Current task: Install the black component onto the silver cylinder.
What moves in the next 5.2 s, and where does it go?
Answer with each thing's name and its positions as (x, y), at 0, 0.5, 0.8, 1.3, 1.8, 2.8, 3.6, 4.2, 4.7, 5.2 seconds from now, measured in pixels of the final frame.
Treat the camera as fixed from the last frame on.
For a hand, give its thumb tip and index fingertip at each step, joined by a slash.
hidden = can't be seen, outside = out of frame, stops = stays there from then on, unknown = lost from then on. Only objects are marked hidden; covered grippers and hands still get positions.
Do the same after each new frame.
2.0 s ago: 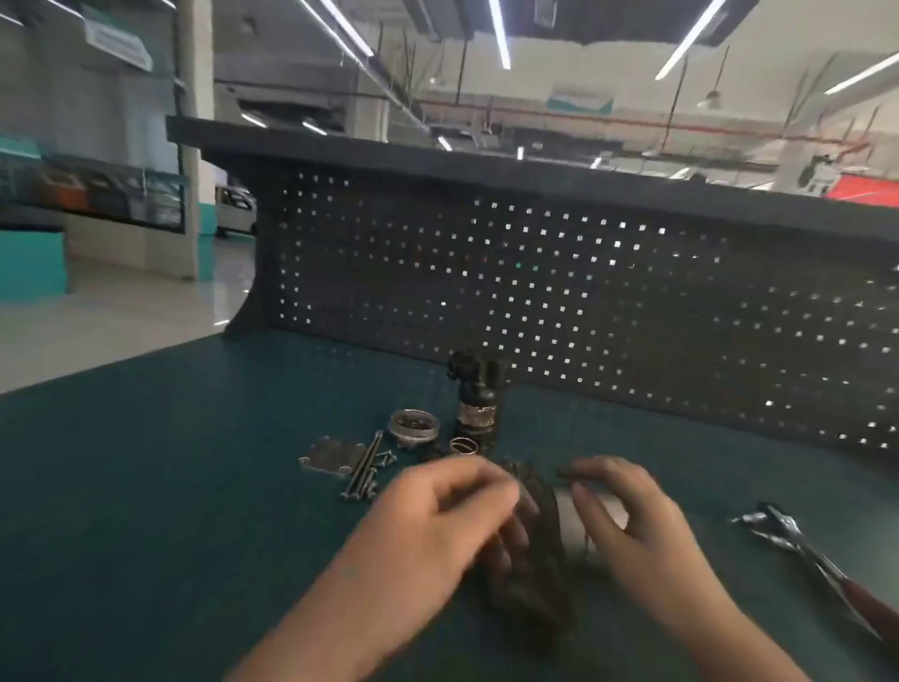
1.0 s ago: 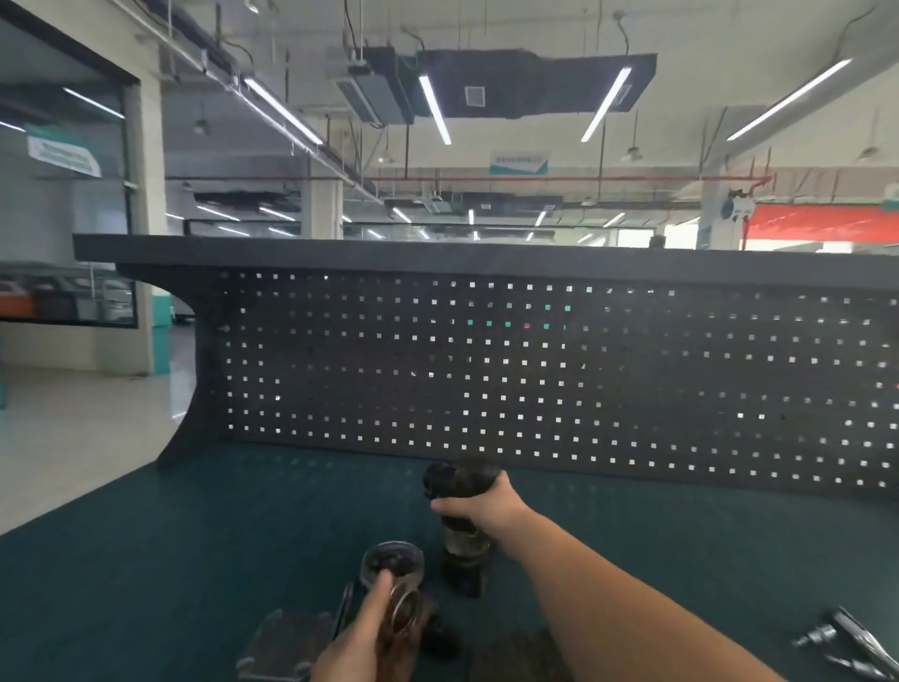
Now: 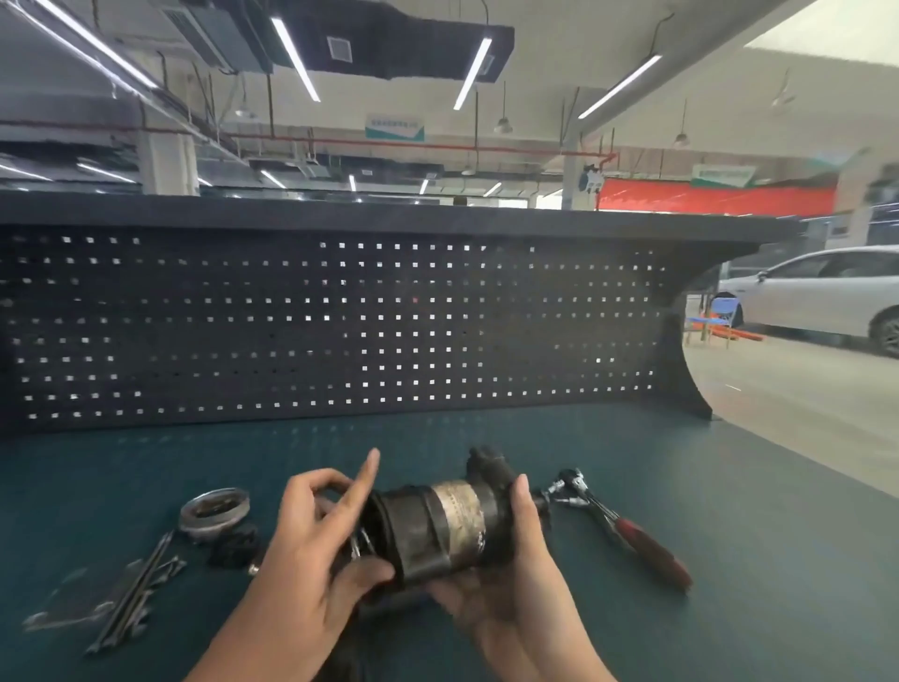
black cylindrical component with worn label: (457, 525) (488, 578) (479, 605) (480, 616) (446, 605) stops
red-handled ratchet wrench: (625, 530) (625, 530) (625, 530) (625, 530) (614, 516) (494, 589) (626, 490) (652, 540) (525, 593) (505, 610)
chrome extension bar: (590, 504) (590, 504) (590, 504) (590, 504) (590, 504) (590, 504) (594, 492) (604, 479) (409, 474) (357, 492)
small chrome socket: (553, 488) (553, 488) (553, 488) (553, 488) (552, 489) (448, 536) (342, 538) (376, 562) (340, 535) (303, 507)
left hand: (409, 541)/(367, 448) (455, 578)/(377, 493) (459, 656)/(374, 581) outside/(423, 558) (412, 663)/(404, 551) (474, 550)/(478, 538) (354, 475)/(350, 516) (413, 508)/(436, 520) (375, 483)/(423, 481) (330, 475)/(357, 486)
right hand: (506, 478)/(440, 494) (524, 525)/(481, 553) (511, 545)/(492, 589) (535, 562)/(519, 617) (604, 519)/(633, 523) (479, 498)/(464, 566) (603, 513)/(621, 513) (625, 486)/(631, 483) (451, 528)/(503, 514) (494, 470)/(483, 521)

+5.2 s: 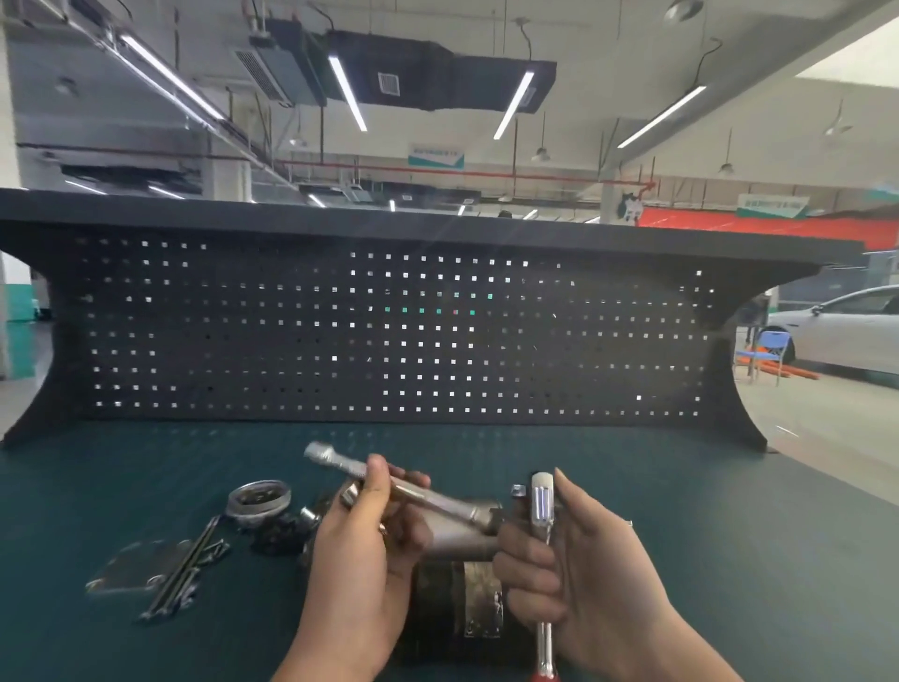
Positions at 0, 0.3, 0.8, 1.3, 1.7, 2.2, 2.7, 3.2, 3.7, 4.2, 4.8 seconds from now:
red-handled ratchet wrench: (545, 626) (573, 641) (599, 656) (595, 649) (605, 652) (584, 647) (656, 615) (684, 607) (678, 609) (703, 617) (721, 612)
chrome extension bar: (400, 487) (396, 489) (452, 485) (453, 502) (452, 514) (461, 514) (553, 435) (551, 478) (551, 486) (567, 504) (574, 511)
small chrome socket: (350, 494) (353, 491) (428, 515) (431, 524) (428, 534) (443, 540) (323, 489) (437, 489) (437, 504) (462, 534) (477, 547)
left hand: (383, 456)/(408, 471) (384, 453)/(402, 472) (448, 500)/(462, 456) (418, 561)/(451, 496) (411, 558)/(444, 511) (443, 571)/(456, 516) (367, 468)/(352, 504) (442, 501)/(468, 481) (444, 511)/(468, 496) (469, 533)/(490, 507) (487, 546)/(509, 515)
right hand: (545, 466)/(534, 515) (543, 477)/(525, 486) (567, 488)/(519, 434) (545, 478)/(519, 449) (537, 493)/(508, 469) (530, 485)/(502, 459) (622, 443)/(617, 468) (630, 455)/(683, 495) (617, 463)/(666, 497) (630, 472)/(685, 504) (631, 476)/(681, 499)

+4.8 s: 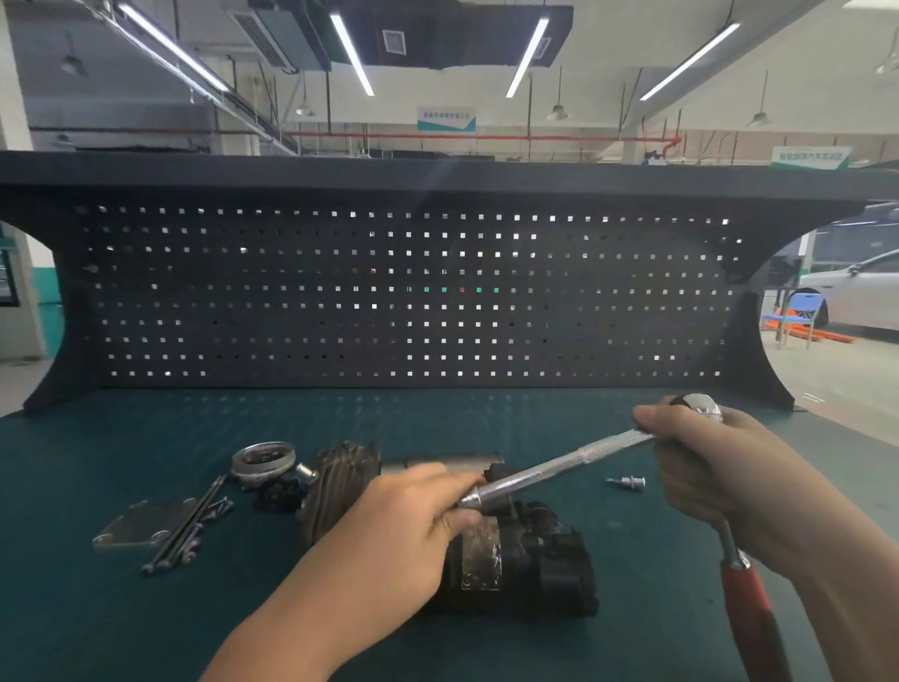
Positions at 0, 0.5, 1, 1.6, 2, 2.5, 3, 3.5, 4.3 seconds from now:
black cylindrical component with worn label: (499, 560) (499, 560) (499, 560) (486, 560) (488, 556) (469, 535) (459, 553) (462, 566) (456, 556)
compressor body with silver cylinder: (368, 481) (368, 481) (368, 481) (368, 481) (368, 481) (394, 483) (394, 490) stops
metal coil spring: (384, 569) (384, 569) (384, 569) (387, 558) (389, 551) (377, 543) hidden hidden hidden
red-handled ratchet wrench: (733, 555) (694, 543) (636, 582) (618, 626) stops
chrome extension bar: (573, 460) (642, 408) (571, 490) hidden hidden hidden hidden hidden hidden
small chrome socket: (471, 499) (561, 363) (519, 488) hidden hidden hidden hidden hidden hidden
left hand: (480, 498)/(505, 467) (386, 461)/(345, 402) (421, 591)/(401, 522) (401, 569)/(393, 569) (401, 565)/(415, 525) (391, 526)/(391, 491) (377, 485)/(376, 466) (389, 593)/(393, 496) (388, 580)/(340, 441)
right hand: (637, 422)/(694, 446) (690, 419)/(695, 451) (601, 484)/(602, 519) (512, 637)/(519, 509) (508, 609)/(524, 489) (500, 531)/(524, 528) (499, 552)/(512, 516) (501, 497)/(557, 554) (486, 498)/(520, 521)

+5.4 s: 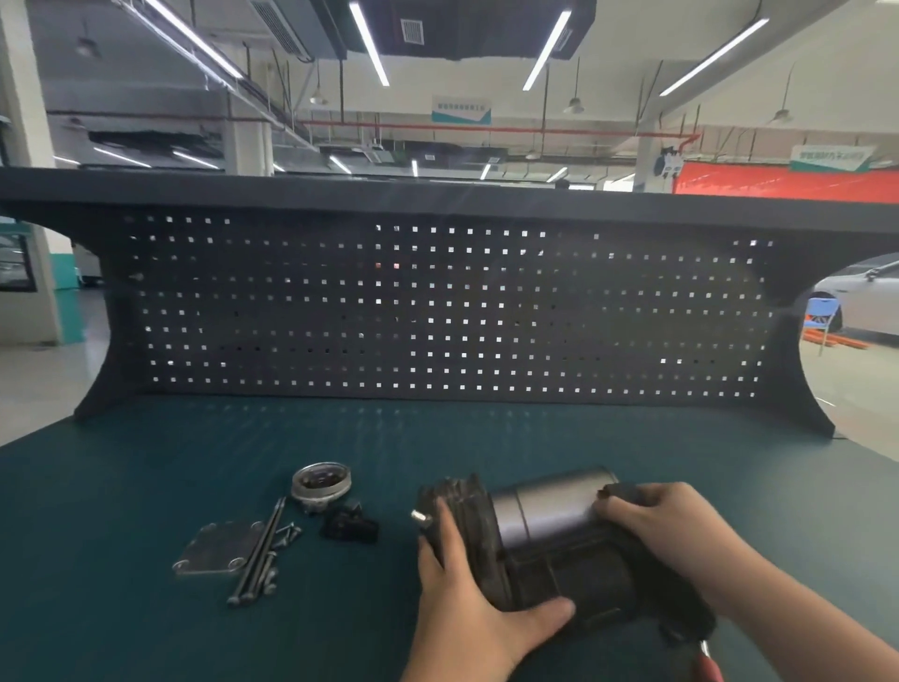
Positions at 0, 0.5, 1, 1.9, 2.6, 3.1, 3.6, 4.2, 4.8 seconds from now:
black cylindrical component with worn label: (601, 579) (597, 549) (555, 559) (576, 515) (549, 521) (552, 520) (548, 514) (552, 521) (546, 522)
compressor body with silver cylinder: (514, 520) (505, 499) (457, 515) (463, 506) (449, 492) (448, 491) (454, 492) (449, 491) (446, 490)
left hand: (570, 602)/(419, 489) (491, 580)/(364, 480) (517, 558)/(451, 447) (508, 525)/(429, 464) (473, 505)/(418, 459) (471, 506)/(422, 461) (460, 500)/(444, 461) (449, 502)/(428, 459) (478, 516)/(438, 469)
right hand: (591, 509)/(603, 530) (563, 457)/(569, 455) (479, 490)/(474, 450) (572, 456)/(531, 410) (517, 380)/(519, 415) (544, 445)/(511, 393) (529, 429)/(517, 401) (553, 449)/(527, 410) (539, 461)/(577, 391)

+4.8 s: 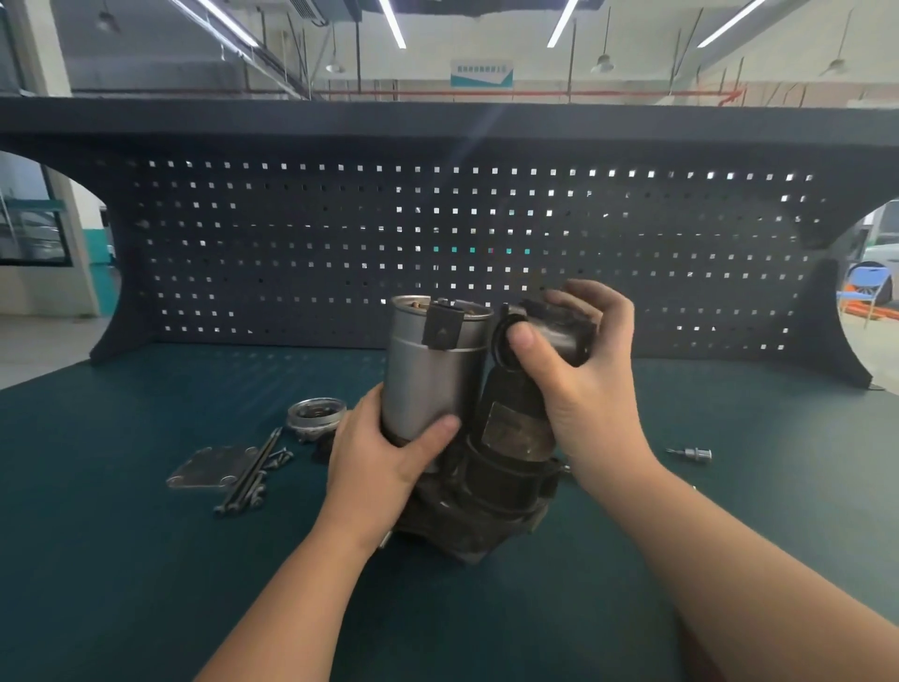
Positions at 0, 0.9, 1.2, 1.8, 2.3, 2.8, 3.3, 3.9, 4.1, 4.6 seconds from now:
black cylindrical component with worn label: (520, 411) (514, 410) (510, 408) (497, 415) (504, 416) (489, 418) (415, 422) (450, 413) (429, 400) (408, 400)
compressor body with silver cylinder: (428, 402) (427, 401) (429, 401) (422, 399) (417, 397) (411, 393) (468, 518) (504, 463) (493, 460) (486, 429)
left hand: (454, 417)/(422, 384) (450, 410)/(425, 387) (451, 410)/(424, 387) (444, 410)/(429, 397) (440, 411)/(433, 397) (432, 405)/(435, 393) (480, 577)/(433, 420) (501, 505)/(453, 418) (493, 510)/(414, 419) (443, 507)/(409, 441)
right hand: (508, 336)/(560, 278) (527, 355)/(551, 297) (513, 353)/(536, 288) (477, 369)/(530, 303) (515, 344)/(532, 303) (488, 328)/(477, 299) (374, 383)/(440, 313) (428, 376)/(468, 300) (394, 350)/(443, 300) (396, 345)/(438, 298)

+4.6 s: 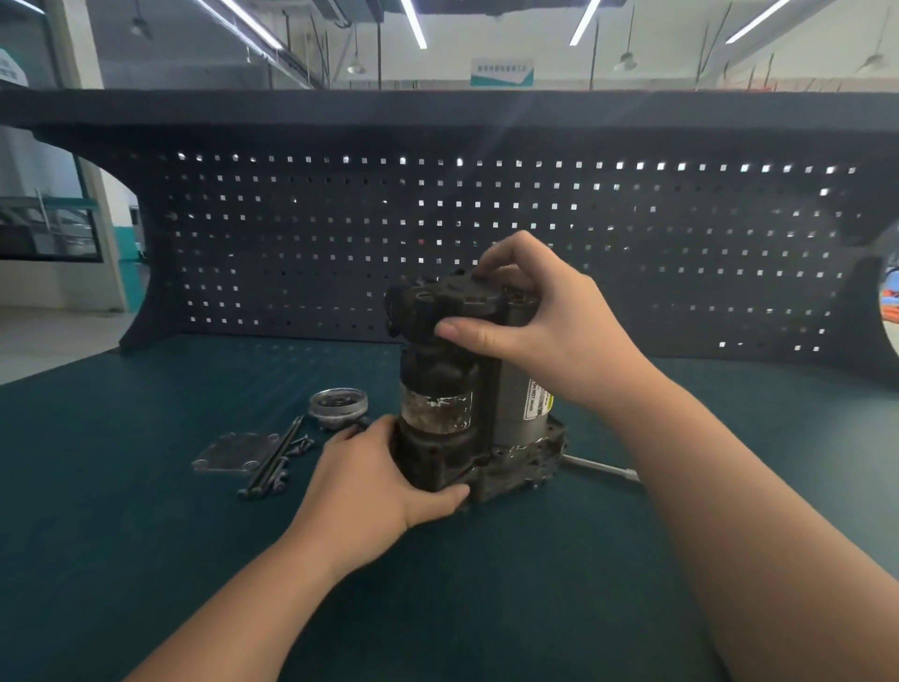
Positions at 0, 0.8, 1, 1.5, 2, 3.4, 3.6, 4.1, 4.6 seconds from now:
black cylindrical component with worn label: (440, 382) (460, 388) (469, 383) (462, 382) (465, 366) (464, 318) (464, 321) (464, 343) (453, 378)
compressor body with silver cylinder: (517, 416) (543, 422) (547, 419) (542, 424) (541, 420) stops
left hand: (471, 495)/(435, 429) (470, 485)/(465, 435) (485, 491)/(469, 431) (482, 479)/(468, 431) (482, 466)/(466, 399) (480, 456)/(476, 433) (472, 441)/(467, 416) (491, 467)/(445, 396) (488, 491)/(436, 378)
right hand: (430, 324)/(471, 279) (461, 325)/(461, 286) (471, 307)/(473, 288) (453, 316)/(460, 282) (457, 304)/(469, 285) (513, 228)/(510, 236) (509, 232)/(518, 247) (470, 262)/(487, 255) (435, 309)/(468, 248)

